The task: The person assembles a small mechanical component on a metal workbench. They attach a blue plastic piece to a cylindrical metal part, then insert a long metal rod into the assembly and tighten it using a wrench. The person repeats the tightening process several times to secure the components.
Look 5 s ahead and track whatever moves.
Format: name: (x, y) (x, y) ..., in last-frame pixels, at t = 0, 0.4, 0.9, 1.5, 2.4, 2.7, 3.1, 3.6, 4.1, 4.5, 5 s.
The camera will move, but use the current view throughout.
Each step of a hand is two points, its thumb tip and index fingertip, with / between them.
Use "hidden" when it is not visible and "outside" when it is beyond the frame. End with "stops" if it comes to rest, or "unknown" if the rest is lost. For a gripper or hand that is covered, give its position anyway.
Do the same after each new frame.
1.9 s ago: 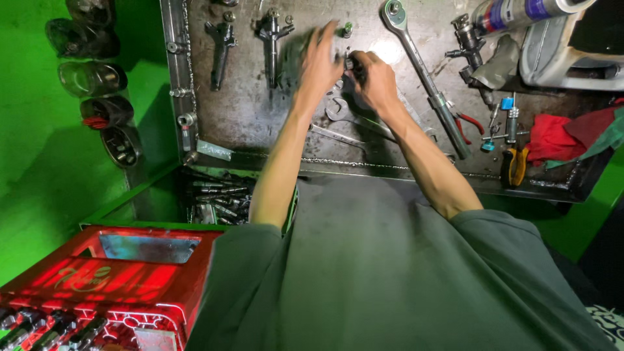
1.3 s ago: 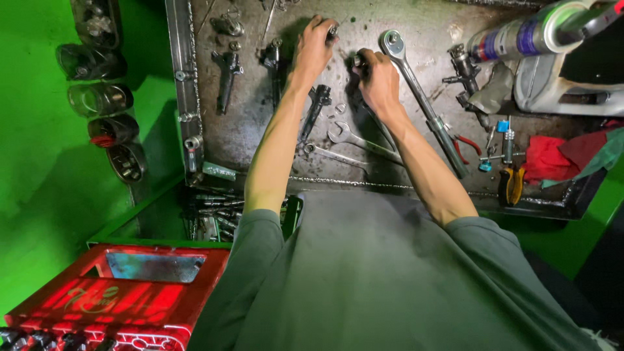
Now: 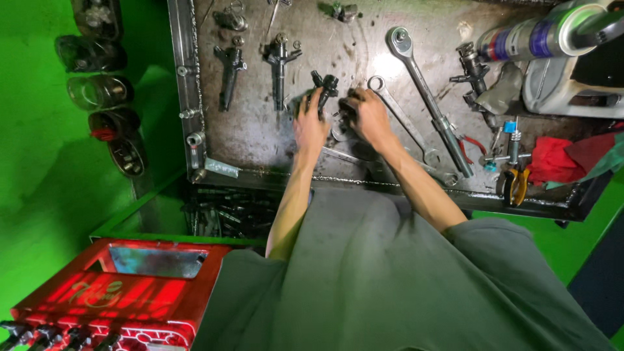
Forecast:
black fuel injector body: (325, 95) (324, 95) (324, 92) (330, 80) (325, 97) (331, 114) (357, 94) (351, 101) (312, 110) (336, 126) (390, 156)
left hand: (325, 111)/(322, 88) (324, 111)/(321, 85) (335, 103)/(323, 83) (335, 97)/(325, 63) (332, 107)/(316, 85) (348, 112)/(328, 95) (316, 102)/(313, 91) (345, 109)/(329, 88) (327, 115)/(319, 100) (351, 126)/(345, 115) (409, 149)/(398, 135)
right hand: (350, 121)/(348, 106) (358, 81)/(351, 67) (362, 53)/(361, 47) (345, 95)/(346, 87) (335, 82)/(336, 91) (348, 98)/(344, 104) (379, 88)/(400, 75) (366, 96)/(358, 95) (353, 124)/(362, 105) (412, 113)/(414, 110) (476, 139)/(481, 132)

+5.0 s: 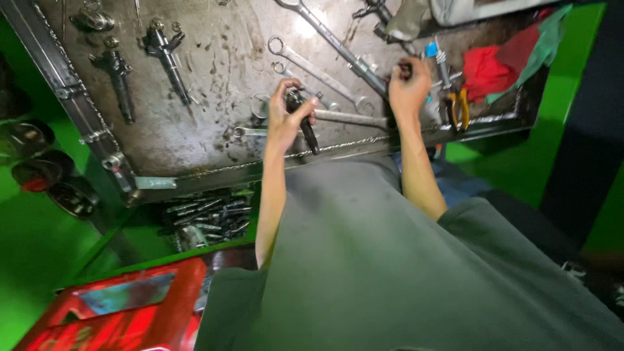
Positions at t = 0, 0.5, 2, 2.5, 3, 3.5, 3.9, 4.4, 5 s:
black fuel injector body: (301, 115) (319, 127) (286, 110) (288, 105) (289, 105) (285, 104) (289, 100) (285, 109) (289, 110)
blue plastic piece: (431, 50) (425, 46) (351, 78) (331, 96) (323, 92) (320, 89) (325, 88) (318, 98) hidden
left hand: (317, 100)/(303, 89) (335, 115)/(318, 99) (309, 103)/(294, 88) (312, 101)/(300, 87) (312, 103)/(300, 89) (309, 99)/(296, 87) (313, 97)/(298, 83) (311, 104)/(297, 91) (315, 106)/(301, 92)
right hand: (398, 70)/(401, 61) (422, 51)/(434, 42) (340, 82)/(342, 79) (324, 115)/(322, 88) (322, 100)/(320, 84) (324, 99)/(320, 80) (334, 96)/(328, 86) (318, 96)/(320, 93) (320, 95)/(332, 105)

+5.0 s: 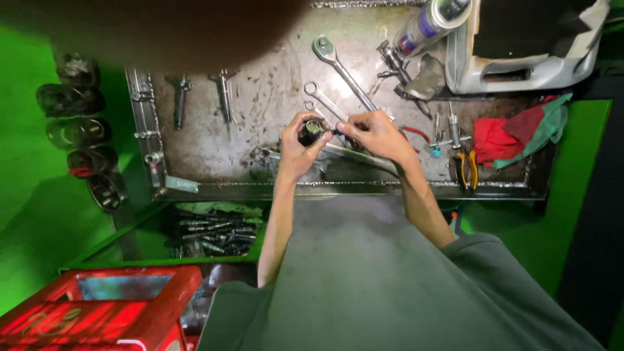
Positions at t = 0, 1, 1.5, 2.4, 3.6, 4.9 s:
right hand: (339, 127)/(348, 138) (334, 127)/(338, 118) (333, 125)/(338, 126) (334, 131)/(339, 134) (335, 123)/(335, 128) (337, 122)/(346, 138)

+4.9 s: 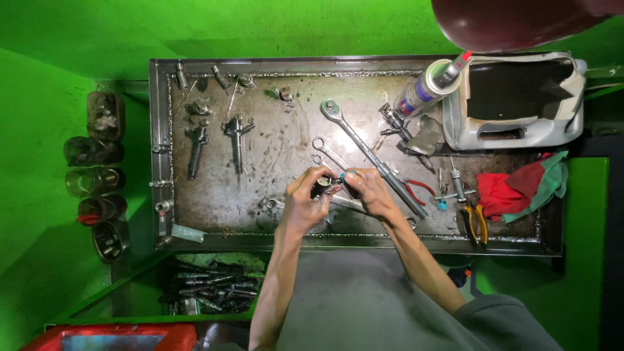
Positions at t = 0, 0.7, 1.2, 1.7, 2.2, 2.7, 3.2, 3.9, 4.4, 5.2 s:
black fuel injector body: (321, 186) (324, 189) (330, 194) (302, 196) (318, 207) (347, 212) (348, 211) (340, 212) (331, 191) (330, 197)
blue plastic piece: (342, 176) hidden hidden (307, 172) (331, 186) (363, 191) (367, 189) (361, 197) (350, 178) (345, 176)
metal T-handle wrench with thin rod: (457, 184) (457, 184) (457, 184) (457, 184) (457, 184) (457, 184) (457, 184) (455, 180) (432, 191) (389, 194)
small tool with teal knob: (442, 204) (442, 204) (442, 204) (442, 204) (437, 200) (434, 198) (422, 196) stops
left hand: (341, 185)/(334, 175) (337, 192)/(332, 180) (340, 194)/(338, 187) (309, 182)/(302, 175) (338, 192)/(330, 184) (369, 198)/(360, 189) (373, 199)/(365, 188) (367, 207)/(360, 192) (355, 191)/(348, 167) (351, 188)/(342, 168)
right hand: (346, 175)/(354, 191) (342, 172)/(349, 189) (345, 175)/(354, 195) (364, 166)/(363, 174) (435, 192)/(445, 181) (438, 184)/(446, 175) (417, 184)/(428, 171) (447, 182)/(458, 174) (416, 193)/(416, 179) (384, 195)/(379, 171)

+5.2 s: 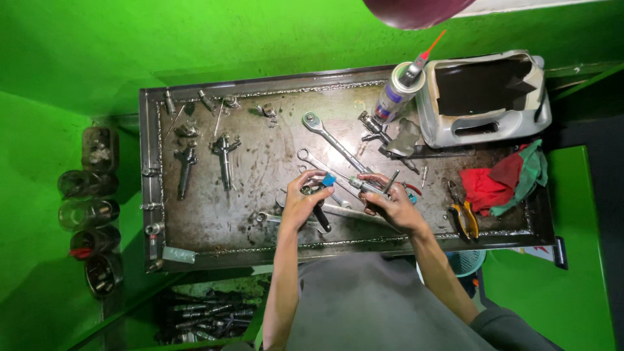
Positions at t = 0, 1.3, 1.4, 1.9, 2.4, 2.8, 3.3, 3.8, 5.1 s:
blue plastic piece: (329, 180) (337, 202) (337, 201) (342, 201) (344, 198) (344, 194) (344, 193) (334, 180) (346, 216)
metal T-handle wrench with thin rod: (369, 189) (389, 197) (385, 198) (396, 195) (399, 198) (396, 191) (388, 188) (407, 179) (382, 218)
left hand: (335, 191)/(325, 173) (341, 210)/(338, 199) (340, 209)/(337, 199) (343, 209)/(340, 198) (346, 205)/(343, 194) (349, 202)/(344, 190) (350, 200)/(344, 189) (338, 184)/(332, 173) (349, 224)/(343, 214)
right hand: (367, 195)/(361, 173) (376, 205)/(374, 199) (376, 204)/(374, 198) (380, 204)/(375, 191) (386, 203)/(381, 195) (402, 164)/(389, 176) (398, 176)/(381, 172) (393, 184)/(396, 175) (378, 227)/(377, 220)

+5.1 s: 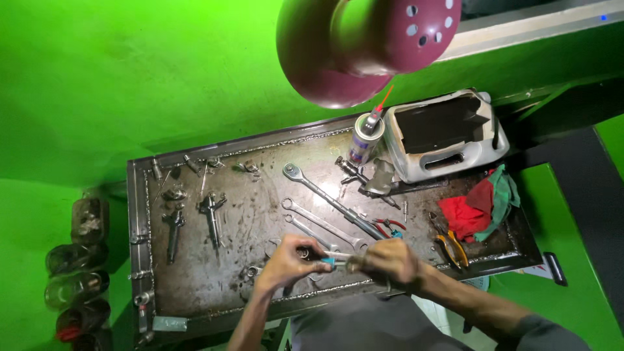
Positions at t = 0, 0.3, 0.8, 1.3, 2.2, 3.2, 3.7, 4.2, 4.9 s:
black fuel injector body: (306, 255) (305, 261) (307, 256) (305, 241) (310, 243) (300, 253) (294, 236) (288, 237) (283, 229)
blue plastic piece: (328, 261) (329, 258) (328, 246) (330, 244) (332, 233) (327, 246) (319, 233) (325, 225) (318, 219)
metal T-handle wrench with thin rod: (359, 261) (358, 255) (356, 242) (359, 239) (356, 229) (355, 241) (348, 229) (349, 221) (346, 216)
left hand: (331, 270)/(326, 259) (333, 269)/(330, 259) (321, 248)/(313, 255) (328, 229)/(315, 241) (325, 232)/(314, 240) (324, 232)/(311, 241) (315, 219)/(303, 232) (317, 229)/(310, 220) (312, 206)/(303, 219)
right hand: (359, 269)/(358, 262) (354, 242)/(348, 239) (346, 226)/(350, 229) (355, 218)/(355, 221) (353, 211)/(352, 223) (353, 220)/(353, 226) (345, 214)/(350, 223) (347, 203)/(348, 209) (348, 197)/(347, 210)

